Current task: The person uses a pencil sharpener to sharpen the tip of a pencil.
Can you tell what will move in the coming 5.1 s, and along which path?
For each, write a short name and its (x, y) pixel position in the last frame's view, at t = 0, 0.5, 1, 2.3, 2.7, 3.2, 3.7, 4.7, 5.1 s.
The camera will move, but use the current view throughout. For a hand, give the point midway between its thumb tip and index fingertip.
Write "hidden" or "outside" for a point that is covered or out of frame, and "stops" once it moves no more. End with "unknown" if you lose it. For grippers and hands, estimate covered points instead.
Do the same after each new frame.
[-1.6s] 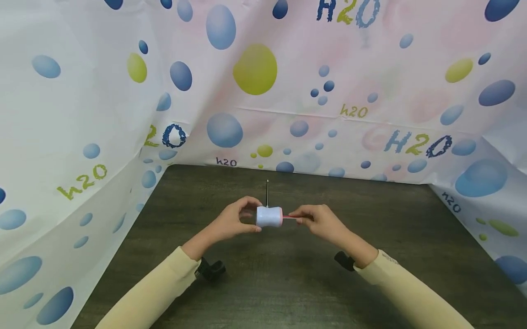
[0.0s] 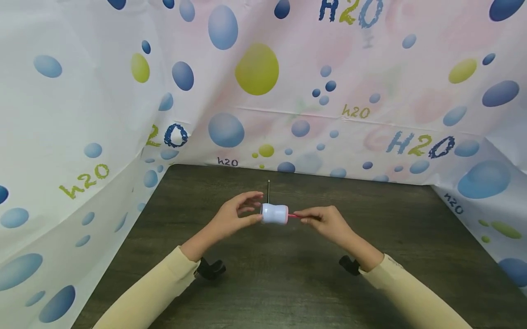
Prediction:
red pencil: (301, 217) (297, 213) (300, 220) (298, 216) (302, 227) (303, 212) (302, 213) stops
left hand: (262, 207) (262, 214) (264, 215) (261, 214) (265, 218) (265, 207) (268, 218) (265, 206) (265, 216)

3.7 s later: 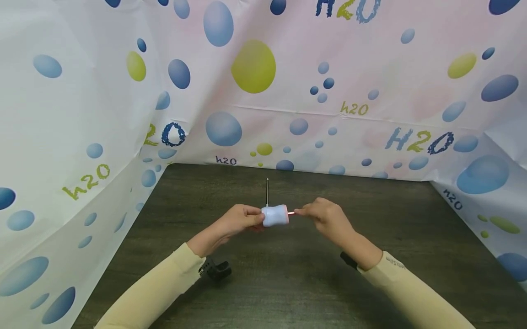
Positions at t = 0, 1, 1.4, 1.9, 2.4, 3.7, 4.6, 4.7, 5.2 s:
red pencil: (301, 212) (299, 211) (298, 213) (299, 225) (299, 215) (297, 214) (300, 221) (301, 226) (302, 211)
left hand: (266, 217) (263, 205) (264, 215) (265, 220) (265, 203) (261, 208) (264, 217) (265, 219) (262, 211)
right hand: (303, 212) (298, 213) (300, 214) (296, 225) (298, 217) (293, 215) (296, 222) (296, 225) (300, 215)

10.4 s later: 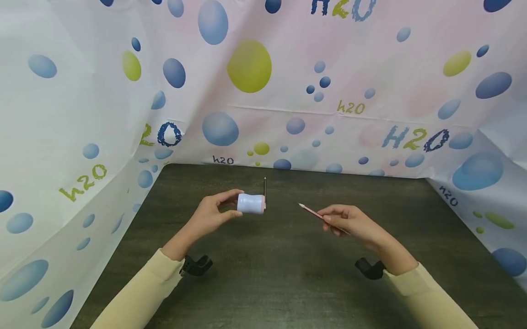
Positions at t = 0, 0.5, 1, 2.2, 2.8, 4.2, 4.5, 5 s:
red pencil: (323, 218) (323, 212) (319, 201) (312, 186) (304, 183) (296, 190) (295, 192) (295, 194)
left hand: (241, 203) (241, 207) (239, 208) (235, 209) stops
right hand: (320, 218) (321, 210) (317, 199) (310, 183) (304, 182) (295, 189) stops

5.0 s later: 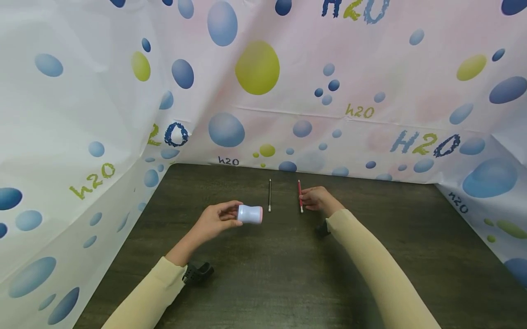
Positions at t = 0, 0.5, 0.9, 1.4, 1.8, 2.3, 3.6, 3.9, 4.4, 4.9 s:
right hand: (300, 195) (299, 195) (298, 196) (296, 197) (298, 197) (299, 198) (290, 197) (282, 195) (275, 192) (272, 191)

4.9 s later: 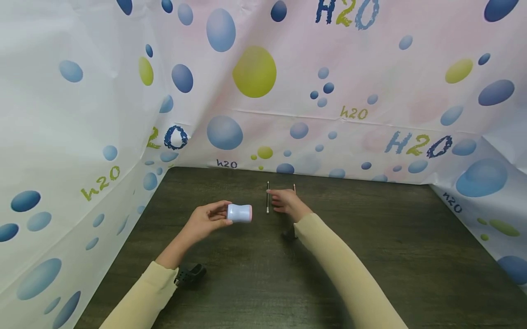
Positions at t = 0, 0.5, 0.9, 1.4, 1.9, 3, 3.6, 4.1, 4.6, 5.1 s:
black pencil: (268, 196) (268, 196) (268, 196) (268, 196) (269, 195) (270, 191) (272, 186) (278, 190) (288, 195) (295, 201)
right hand: (270, 192) (268, 198) (266, 198) (265, 200) (266, 199) (272, 194) (272, 189) (278, 192) (289, 197) (296, 203)

